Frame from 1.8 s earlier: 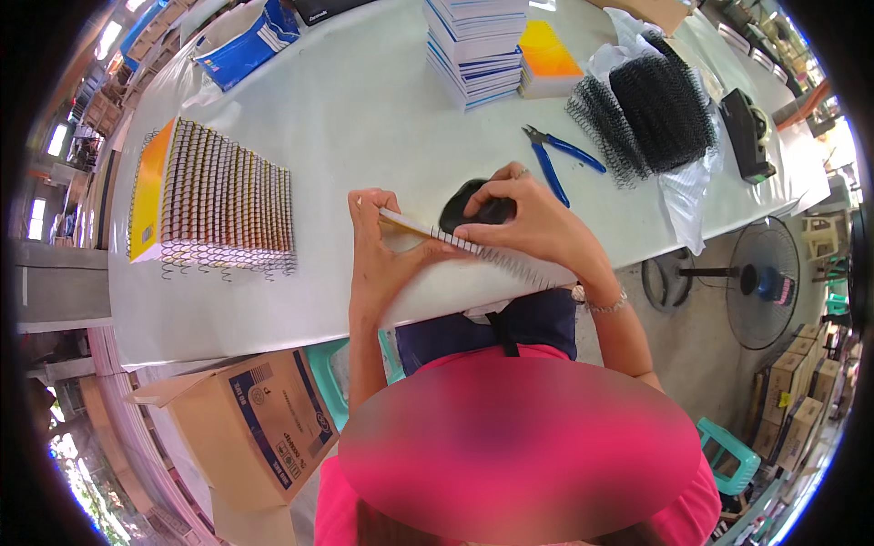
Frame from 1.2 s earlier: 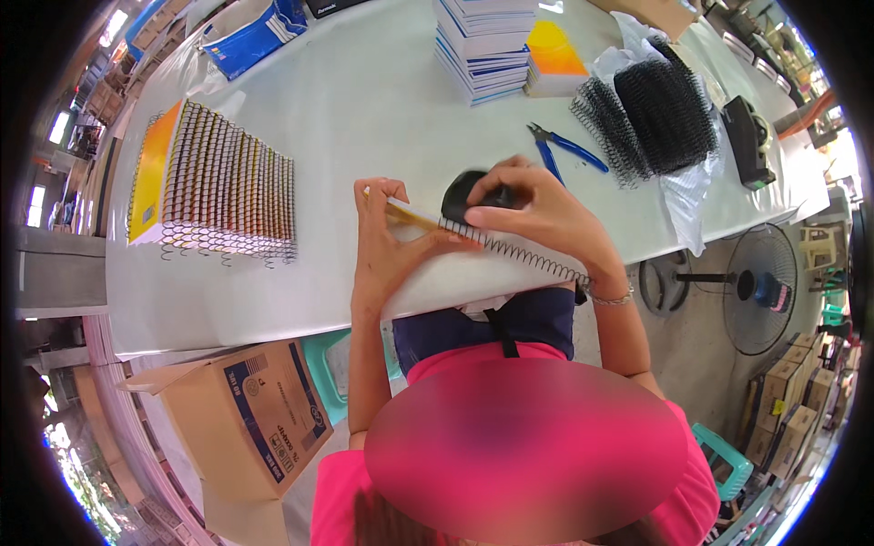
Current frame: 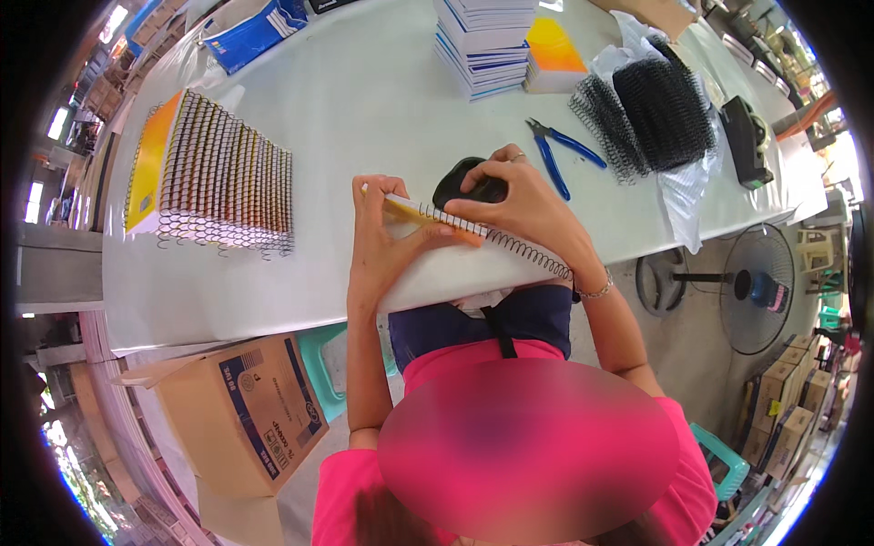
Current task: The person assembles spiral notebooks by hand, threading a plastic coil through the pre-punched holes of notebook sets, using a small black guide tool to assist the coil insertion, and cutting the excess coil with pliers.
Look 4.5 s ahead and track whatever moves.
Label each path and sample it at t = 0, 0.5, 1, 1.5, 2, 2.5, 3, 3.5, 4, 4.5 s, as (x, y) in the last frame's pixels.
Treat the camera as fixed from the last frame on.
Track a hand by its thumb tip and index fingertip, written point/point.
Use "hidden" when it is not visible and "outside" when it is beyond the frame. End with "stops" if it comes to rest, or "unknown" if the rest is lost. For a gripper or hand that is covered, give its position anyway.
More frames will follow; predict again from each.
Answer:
yellow-orange notebook: (433, 221) (426, 216) (425, 212) (422, 207) (424, 209) (422, 212) (418, 216) (418, 216) (421, 218) (416, 225)
black spiral coil: (494, 236) (500, 223) (487, 201) (473, 179) (470, 184) (438, 191) (421, 196) (435, 196) (430, 208) hidden
black guide tool: (467, 184) (473, 166) (437, 166) (446, 146) (428, 164) (466, 129) stops
left hand: (446, 224)/(399, 188) (433, 219)/(378, 168) (408, 209)/(382, 176) (394, 209)/(376, 187) (397, 210)/(382, 184) (399, 210)/(384, 183) (406, 214)/(389, 191) (407, 214)/(395, 199) (412, 217)/(398, 205) (414, 221)/(401, 209)
right hand: (457, 215)/(474, 188) (483, 195)/(468, 175) (442, 193)/(440, 169) (455, 159)/(445, 152) (433, 194)/(433, 179) (435, 185)/(427, 161) (438, 199)/(428, 193) (439, 199)/(426, 194) (445, 232)/(435, 204) (441, 245)/(429, 206)

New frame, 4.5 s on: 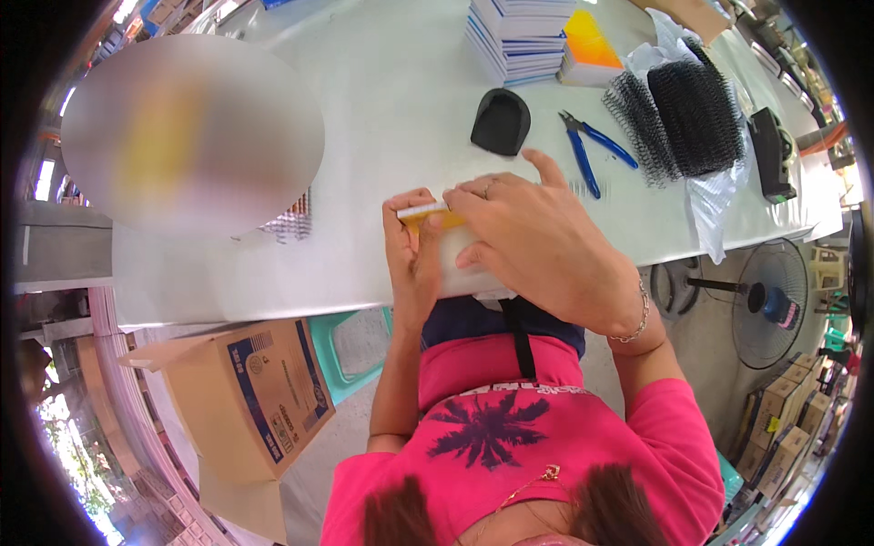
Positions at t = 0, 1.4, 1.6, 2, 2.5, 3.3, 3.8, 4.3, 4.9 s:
yellow-orange notebook: (440, 216) (443, 213) (444, 213) (441, 216) (443, 216) (452, 207) (452, 209) (442, 221) (459, 211)
black spiral coil: hidden (457, 194) (456, 192) (545, 162) (548, 166) (459, 195) (455, 198) (515, 163) (514, 167)
left hand: (438, 212)/(424, 199) (436, 213)/(425, 201) (435, 212)/(423, 200) (430, 215)/(414, 201) (435, 214)/(424, 200) (438, 221)/(420, 208) (431, 226)/(421, 214) stops
right hand: (465, 239)/(455, 198) (461, 196)/(451, 191) (459, 196)/(447, 192) (454, 203)/(443, 194) (448, 207)/(449, 198) (445, 206)/(445, 196) (440, 208)/(444, 199) (434, 209)/(441, 201) (433, 219)/(442, 206)

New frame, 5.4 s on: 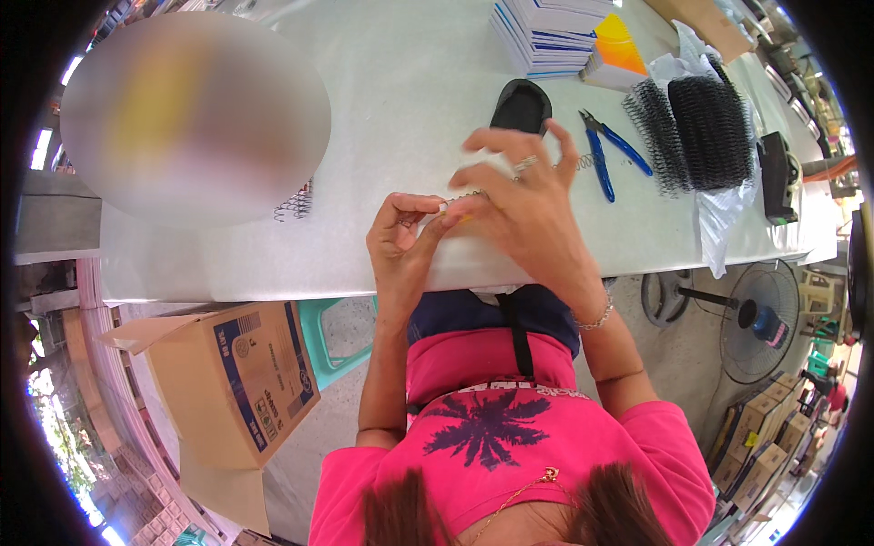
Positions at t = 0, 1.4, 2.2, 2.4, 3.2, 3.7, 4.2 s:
yellow-orange notebook: (470, 207) (494, 184) (178, 101) (105, 73) (146, 100) (164, 99) (166, 59)
black spiral coil: (524, 168) (499, 168) (94, 118) hidden (164, 91) (180, 87) (192, 53)
blue-handled pliers: (606, 143) (461, 252) (595, 153) (596, 152) (594, 154) (599, 154) (612, 159)
left hand: (448, 217)/(435, 204) (446, 206)/(447, 185) (107, 180)/(92, 163) unknown
right hand: (471, 195)/(474, 183) (459, 278)/(471, 227) (596, 176)/(601, 142) (593, 174)/(600, 141) (590, 179)/(597, 145) (595, 178)/(602, 146) (627, 48)/(637, 45)

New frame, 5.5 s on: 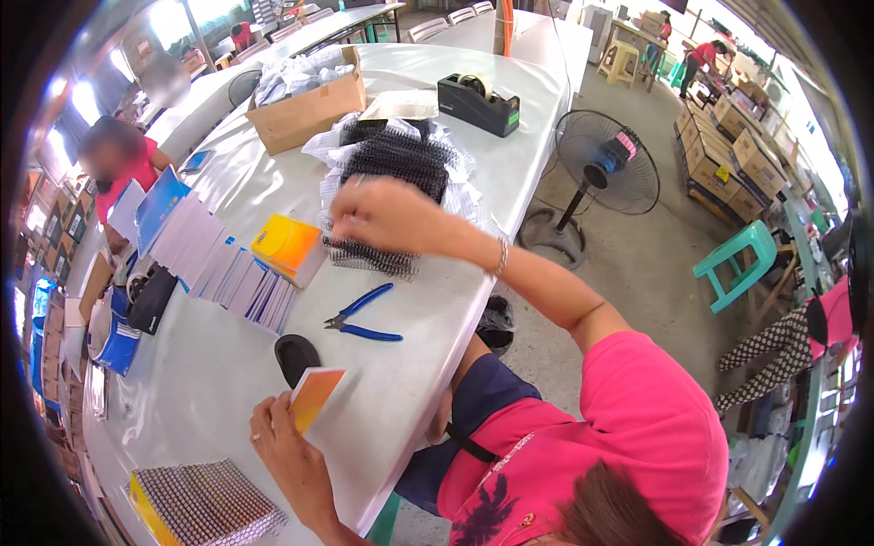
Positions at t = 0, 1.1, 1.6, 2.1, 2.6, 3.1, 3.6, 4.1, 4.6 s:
yellow-orange notebook: (314, 396) (307, 426) stops
black spiral coil: hidden hidden hidden hidden (399, 135) (402, 128) (396, 123) (397, 119) (389, 109)
left hand: (291, 425)/(287, 397) (328, 398)/(299, 415) stops
right hand: (343, 239)/(345, 227) (425, 156)/(431, 155) (412, 142)/(410, 136) (427, 139)/(422, 132) (432, 131)/(424, 123) (436, 124)/(429, 122) (438, 124)/(431, 113) (435, 117)/(428, 112) (437, 113)/(429, 107)

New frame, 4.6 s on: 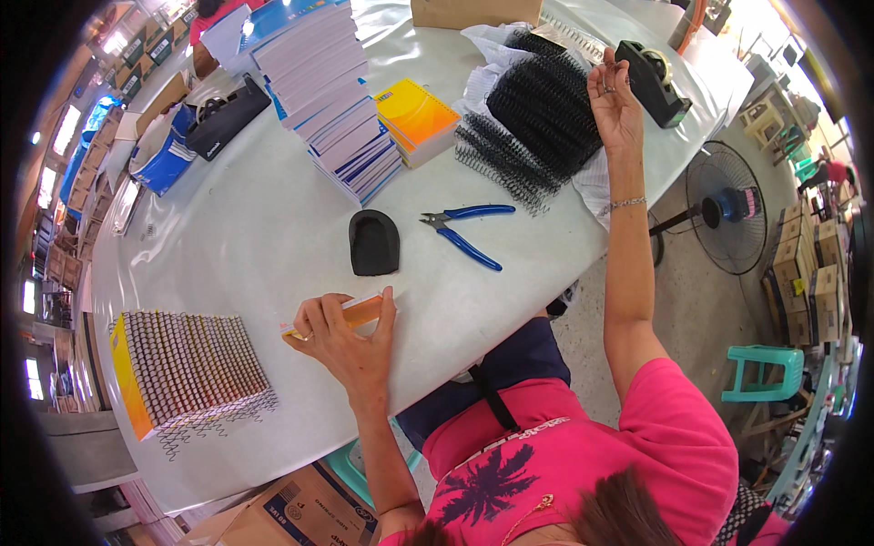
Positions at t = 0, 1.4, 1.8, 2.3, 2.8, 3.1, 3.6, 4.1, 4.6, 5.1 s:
black guide tool: (374, 243) (374, 243) (374, 243) (373, 241) (380, 287) (393, 240) (384, 278) (368, 330) (355, 300) (347, 259)
black spiral coil: (579, 40) (396, 280) (383, 277) (426, 276) (435, 316) (438, 299) (415, 302) (442, 314) (391, 310) (372, 307)
left hand: (386, 293)/(349, 302) (387, 296)/(353, 301) (370, 297)/(340, 293) (372, 313)/(306, 317) (373, 322)/(306, 318) (375, 323)/(308, 311) (376, 323)/(287, 301) (384, 327)/(298, 300) (383, 325)/(303, 295) (377, 318)/(308, 298)
right hand: (626, 72)/(620, 61) (392, 288)/(395, 279) (378, 283)/(379, 277) (386, 271)/(374, 229) (412, 304)/(392, 287) (405, 278)/(399, 237) (395, 290)/(391, 277) (395, 337)/(378, 318) (372, 309)/(365, 295) (362, 276)/(355, 242)

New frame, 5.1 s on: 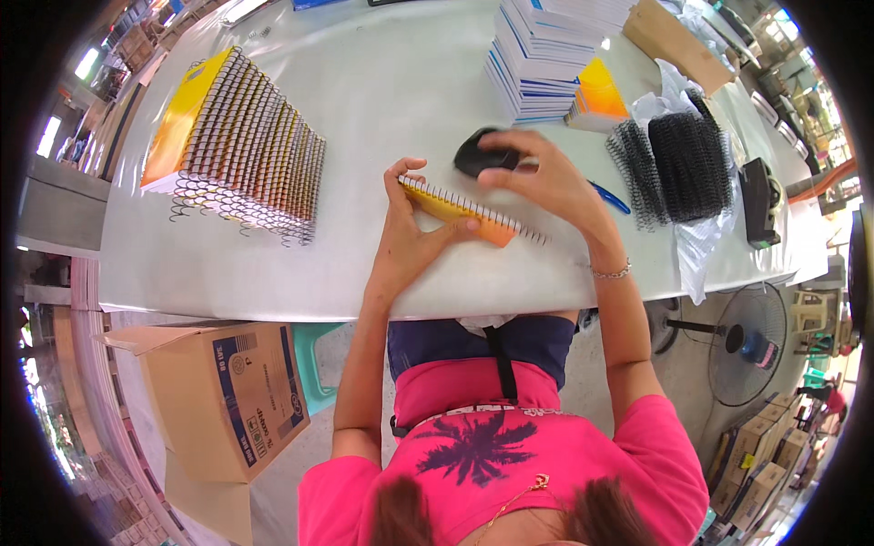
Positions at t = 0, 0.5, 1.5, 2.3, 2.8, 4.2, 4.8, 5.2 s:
black guide tool: (486, 154) (528, 160) stops
blue-handled pliers: (605, 197) (597, 200) (453, 261) (570, 189) (575, 199) stops
yellow-orange notebook: (456, 214) (469, 202) (480, 205) (199, 68) (193, 106) (181, 112) stops
black spiral coil: (475, 209) (473, 179) (485, 188) (125, 77) (162, 106) hidden hidden hidden
yellow-orange notebook: (601, 89) (601, 89) (601, 89) (601, 89) (605, 88) (491, 212) (445, 219) (446, 215)
black spiral coil: hidden hidden hidden hidden hidden hidden (717, 147) (692, 115)
left hand: (476, 221)/(418, 164) (439, 194)/(434, 186) (442, 221)/(447, 199) (137, 96)/(129, 94) (146, 134)/(150, 139) (462, 201)/(471, 190) (470, 230)/(448, 202) (499, 222)/(458, 201)
right hand: (490, 176)/(493, 147) (577, 215)/(597, 177) (447, 275)/(442, 232) (565, 189)/(566, 158) (607, 121)/(603, 107) (705, 162)/(709, 162) (713, 175)/(715, 178) (732, 160)/(741, 152)

